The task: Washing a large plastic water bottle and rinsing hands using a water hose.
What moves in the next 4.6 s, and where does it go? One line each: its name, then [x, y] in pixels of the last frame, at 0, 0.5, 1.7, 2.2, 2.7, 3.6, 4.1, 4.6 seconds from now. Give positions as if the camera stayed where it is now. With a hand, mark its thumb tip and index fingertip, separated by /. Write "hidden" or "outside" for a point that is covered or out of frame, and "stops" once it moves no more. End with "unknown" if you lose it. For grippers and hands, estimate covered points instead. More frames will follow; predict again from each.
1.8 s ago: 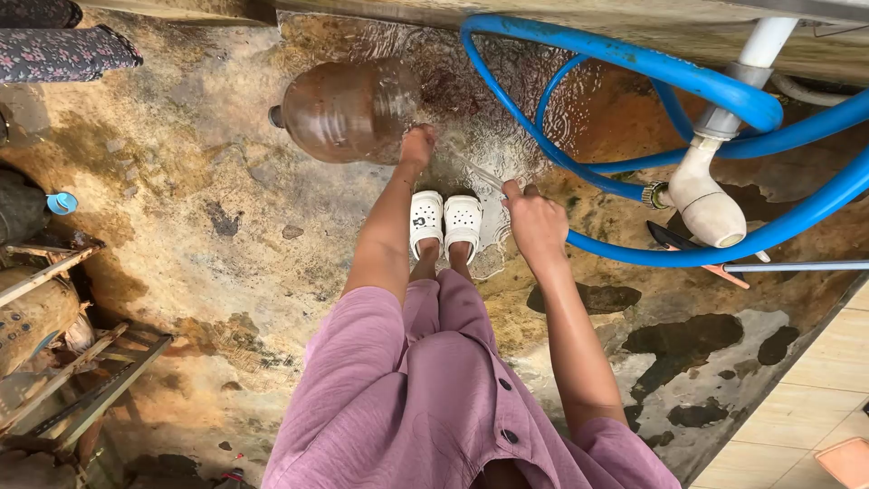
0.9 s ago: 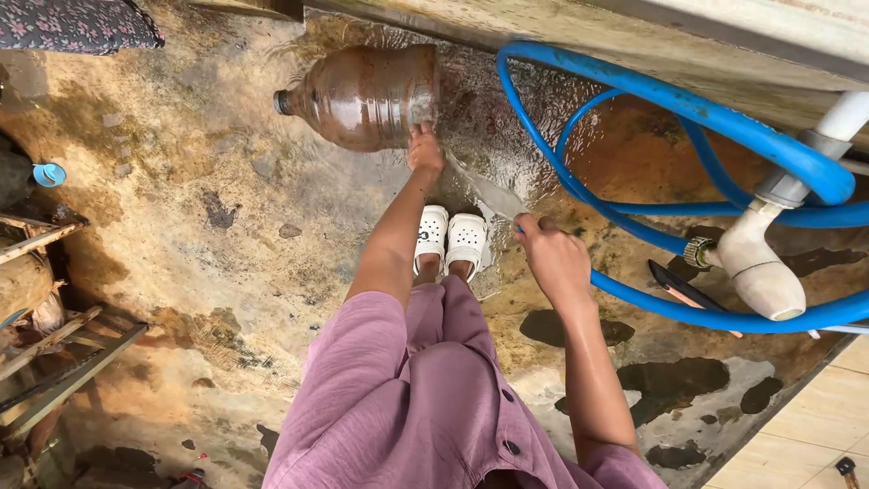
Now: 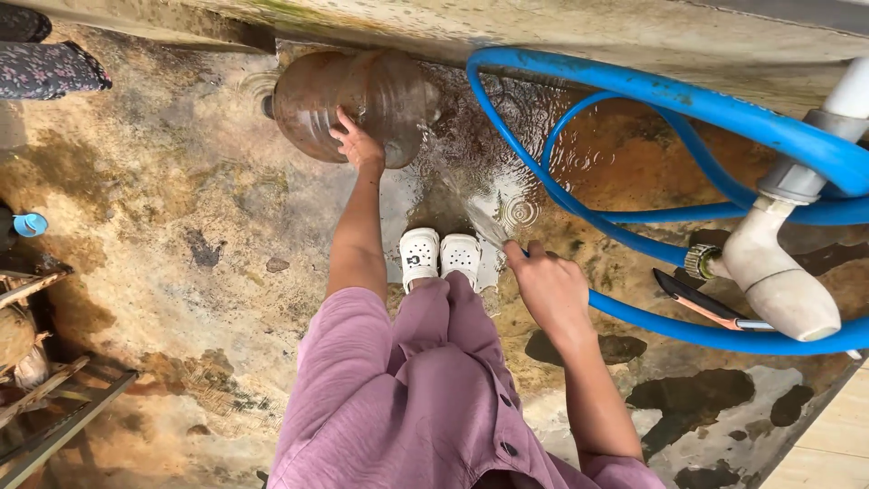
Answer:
large clear plastic water bottle: [352, 107] [406, 116] [424, 138] [431, 136] [433, 139] [432, 144] [437, 147] [440, 150]
blue water hose: [720, 340] [690, 315] [683, 306] [682, 298] [675, 301] [678, 306] stops
left hand: [371, 144]/[333, 103] [378, 163]/[349, 125] [404, 196]/[364, 171] [415, 200]/[373, 174] [418, 200]/[373, 176] [415, 210]/[363, 170] [414, 211]/[368, 167] [416, 212]/[372, 166]
right hand: [525, 266]/[519, 254] [493, 255]/[499, 247] [529, 236]/[542, 234] [529, 230]/[540, 231] [513, 220]/[520, 217] [497, 239]/[505, 234] [492, 241]/[500, 235] [503, 234]/[511, 232]

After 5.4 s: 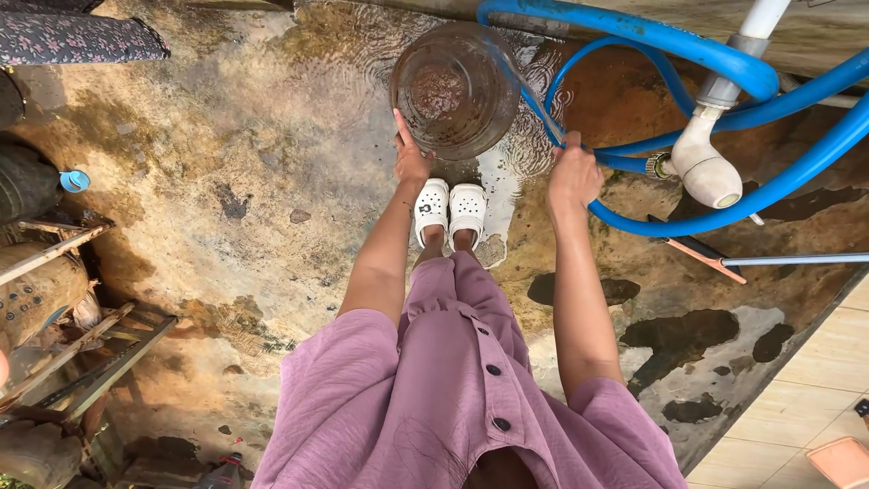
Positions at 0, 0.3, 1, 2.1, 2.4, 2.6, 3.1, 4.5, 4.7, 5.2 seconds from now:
large clear plastic water bottle: [454, 91] [455, 91] [456, 92] [457, 92] [459, 94] [459, 94] [462, 114] [418, 81] [418, 81] [426, 82]
blue water hose: [686, 228] [681, 226] [685, 229] [687, 228] [687, 231] [682, 231] [679, 231] [684, 246] stops
left hand: [432, 155]/[388, 110] [434, 155]/[390, 109] [435, 156]/[392, 110] [438, 157]/[395, 113] [440, 158]/[398, 114] [434, 160]/[396, 114] [417, 134]/[396, 105] [390, 142]/[361, 114] [374, 134]/[352, 99] [379, 128]/[351, 97]
right hand: [561, 146]/[571, 146] [534, 151]/[543, 145] [546, 159]/[562, 157] [566, 159]/[571, 156] [557, 173]/[558, 175] [528, 178]/[534, 181] [508, 174]/[517, 166] [509, 177]/[515, 170] [514, 175]/[520, 170] [516, 167]/[522, 160]

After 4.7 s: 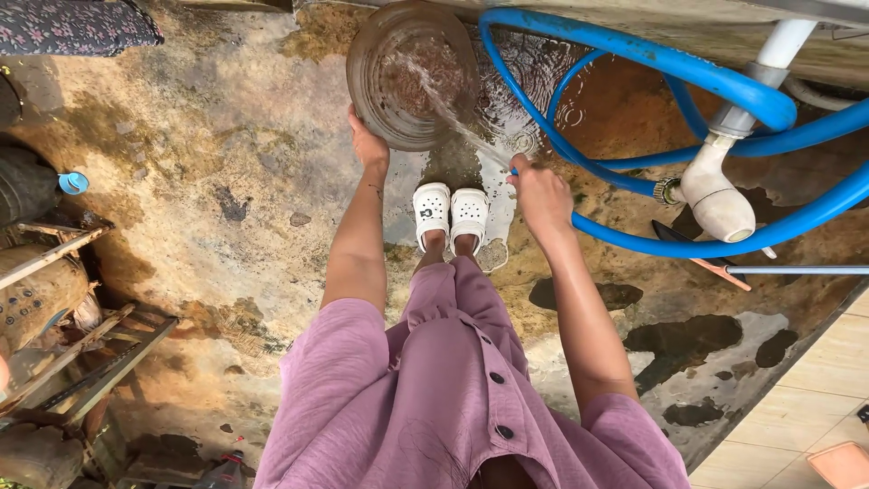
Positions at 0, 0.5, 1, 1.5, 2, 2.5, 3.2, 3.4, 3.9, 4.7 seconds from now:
blue water hose: [683, 250] [686, 245] [685, 235] [688, 234] [687, 234] [687, 230] [675, 228] [681, 232] [714, 272] [713, 299]
left hand: [367, 131]/[344, 95] [372, 125]/[343, 93] [387, 132]/[353, 101] [387, 129]/[354, 99] [389, 129]/[356, 103] [392, 127]/[356, 101] [438, 139]/[443, 128] [459, 141]/[470, 146] [428, 220]/[429, 204] [330, 361]/[324, 344]
right hand: [509, 175]/[515, 170] [511, 167]/[517, 160] [503, 174]/[509, 166] [513, 165]/[520, 161] [512, 165]/[518, 158] [517, 165]/[524, 160] [494, 188]/[501, 178] [500, 195]/[508, 188] [542, 197]/[551, 188] [536, 260]/[547, 246]

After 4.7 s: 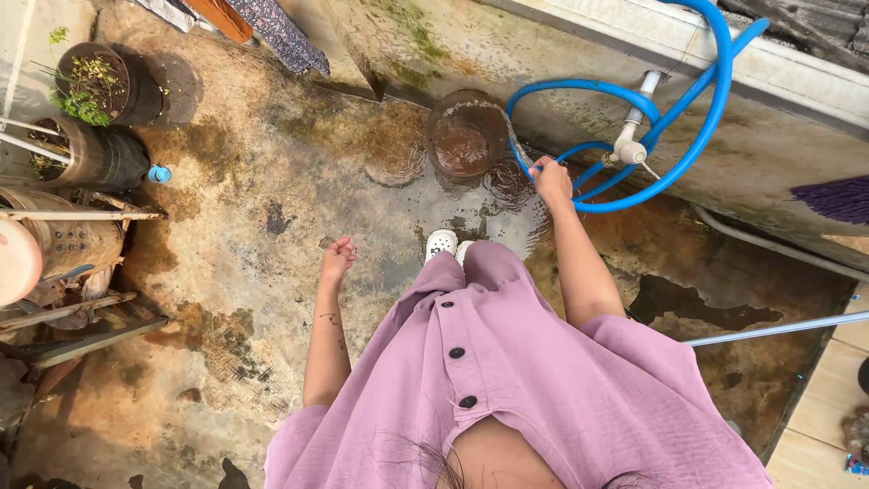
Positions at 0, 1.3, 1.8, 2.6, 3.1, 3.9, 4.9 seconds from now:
blue water hose: [645, 194] [624, 143] [618, 151] [627, 157] [625, 153] [628, 150] [624, 145]
left hand: [357, 236]/[355, 229] [446, 140]/[447, 132] [475, 132]/[475, 146] [395, 156]/[398, 150] [376, 163]/[379, 156] [374, 158]/[378, 152] [372, 156]/[374, 151]
right hand: [529, 170]/[536, 166] [501, 133]/[504, 133] [499, 146]/[503, 143] [514, 146]/[520, 144] [514, 133]/[521, 130] [513, 144]/[519, 142] [504, 146]/[510, 147]

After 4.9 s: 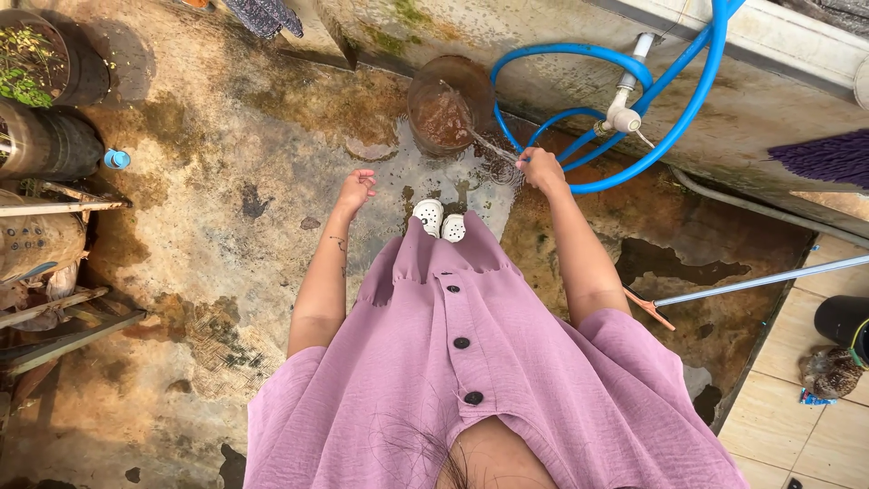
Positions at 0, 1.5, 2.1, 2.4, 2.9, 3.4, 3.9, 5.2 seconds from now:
left hand: [376, 174]/[377, 167] [367, 167]/[369, 159] [363, 166]/[364, 158] stops
right hand: [515, 163]/[520, 164] [509, 157]/[515, 153] [514, 151]/[519, 148] [517, 153]/[522, 150] [517, 149]/[523, 146] [518, 149]/[525, 148] [514, 158]/[520, 158] [516, 157]/[521, 157]

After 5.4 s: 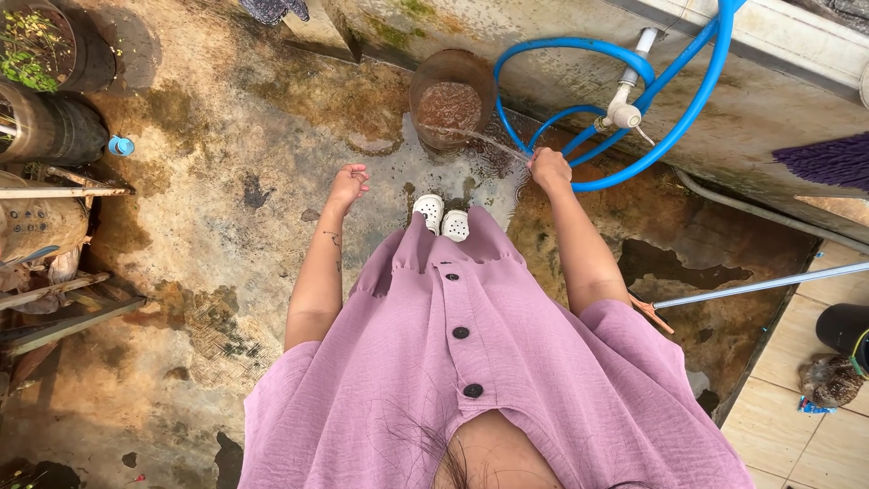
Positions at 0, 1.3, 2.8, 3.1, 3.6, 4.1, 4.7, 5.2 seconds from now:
blue water hose: [639, 166] [638, 156] [643, 148] [645, 149] [640, 148] [653, 153] stops
right hand: [527, 163]/[533, 160] [532, 128]/[537, 128] [531, 124]/[538, 122] [538, 125]/[545, 124] [533, 124]/[537, 121] [554, 137]/[560, 136] [548, 140]/[556, 139] [541, 134]/[547, 130]

